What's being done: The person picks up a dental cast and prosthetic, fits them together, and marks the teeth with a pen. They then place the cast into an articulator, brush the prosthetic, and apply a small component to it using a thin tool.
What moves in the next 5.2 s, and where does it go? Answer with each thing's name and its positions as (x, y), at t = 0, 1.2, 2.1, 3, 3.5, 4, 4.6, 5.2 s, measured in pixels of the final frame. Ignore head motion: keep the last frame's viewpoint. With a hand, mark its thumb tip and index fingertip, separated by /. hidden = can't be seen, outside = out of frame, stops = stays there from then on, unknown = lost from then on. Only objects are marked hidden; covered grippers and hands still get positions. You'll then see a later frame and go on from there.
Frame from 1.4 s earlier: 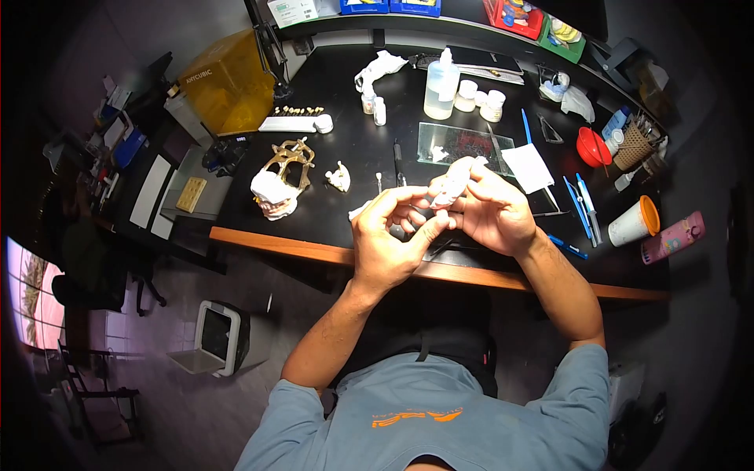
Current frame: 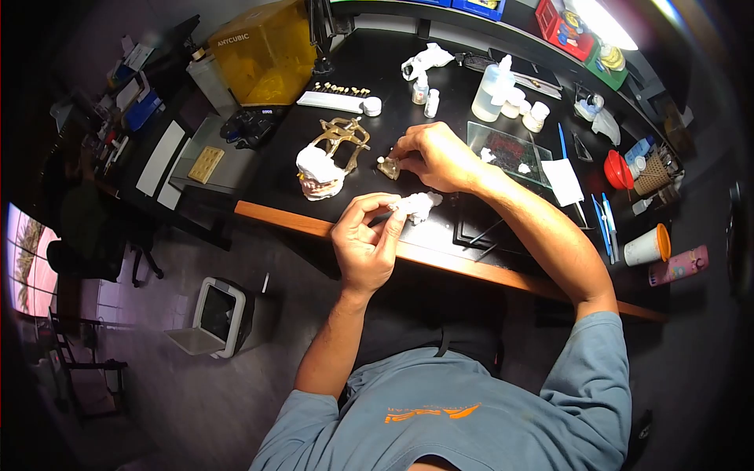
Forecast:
small white dental cast: (399, 207) (410, 210) (415, 224) (413, 221) (392, 208) stops
tiny dental crown: (390, 158) (423, 204) (428, 213) (418, 213) (446, 180) (436, 236) (479, 278) hidden
left hand: (400, 212)/(396, 200) (408, 216)/(403, 195) (412, 227)/(410, 206) (417, 224)/(415, 206) (384, 218)/(380, 208) (423, 249)/(419, 226) (466, 286)/(467, 278) (428, 296)/(431, 285)
right hand: (406, 164)/(395, 155) (432, 209)/(428, 200) (436, 221)/(431, 214) (430, 222)/(427, 219) (453, 183)/(451, 180) (446, 237)/(443, 231) (502, 282)/(500, 272) (583, 233)/(583, 226)

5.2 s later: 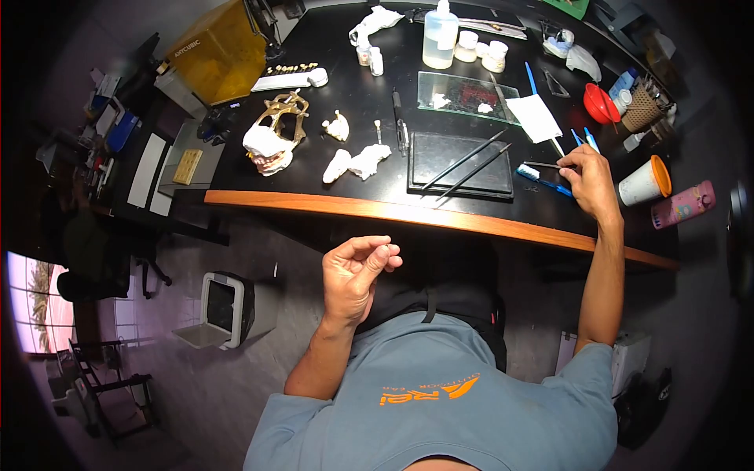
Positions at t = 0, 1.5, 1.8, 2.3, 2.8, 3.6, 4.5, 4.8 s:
thin metal carving tool: (548, 165) (478, 220) (478, 216) (477, 219) (475, 222) (482, 219) (541, 218) (546, 195)
blue toothbrush: (547, 183) (547, 183) (547, 183) (547, 183) (547, 183) (547, 183) (547, 183) (546, 156)
left hand: (381, 250)/(385, 238) (398, 209)/(396, 189) (401, 210)/(402, 190) (403, 209)/(404, 190) (402, 209)/(403, 190) (370, 192)/(378, 179) (354, 212)/(355, 197) (357, 221)/(356, 208)
right hand: (565, 170)/(563, 162) (452, 213)/(458, 212) (452, 213)/(459, 209) (444, 216)/(455, 209) (447, 214)/(453, 210) (449, 212)/(461, 211) (535, 214)/(535, 204) (549, 188)/(541, 177)

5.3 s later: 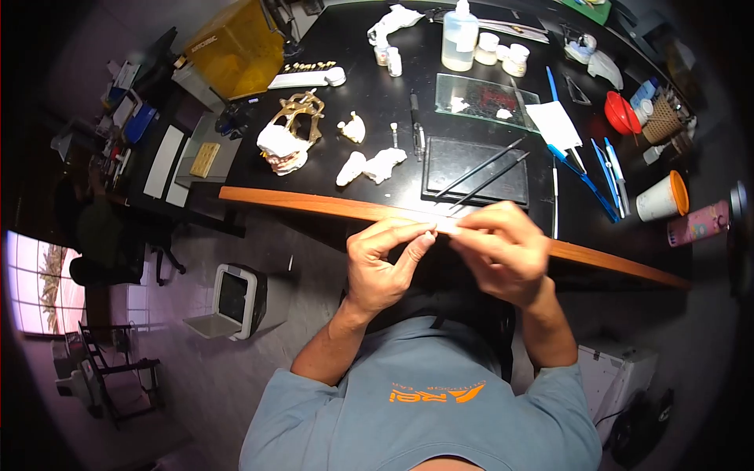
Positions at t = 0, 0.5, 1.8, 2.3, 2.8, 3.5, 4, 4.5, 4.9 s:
small white dental cast: (350, 170) (350, 170) (373, 162) (493, 103) (481, 108) stops
tiny dental crown: (436, 230) (426, 230) (460, 192) (500, 87) (485, 100) hidden hidden hidden hidden
left hand: (426, 236)/(430, 222) (422, 240)/(432, 229) (357, 169)/(356, 158) (480, 100)/(482, 92) (478, 107)/(476, 97) (478, 111)/(479, 100) stops
right hand: (465, 237)/(462, 231) (438, 240)/(433, 230) (467, 201)/(461, 189) (506, 93)/(498, 82) (491, 109)/(485, 100) (491, 111)/(486, 103) (486, 112)/(481, 97) (486, 118)/(487, 99) (486, 114)/(487, 100)

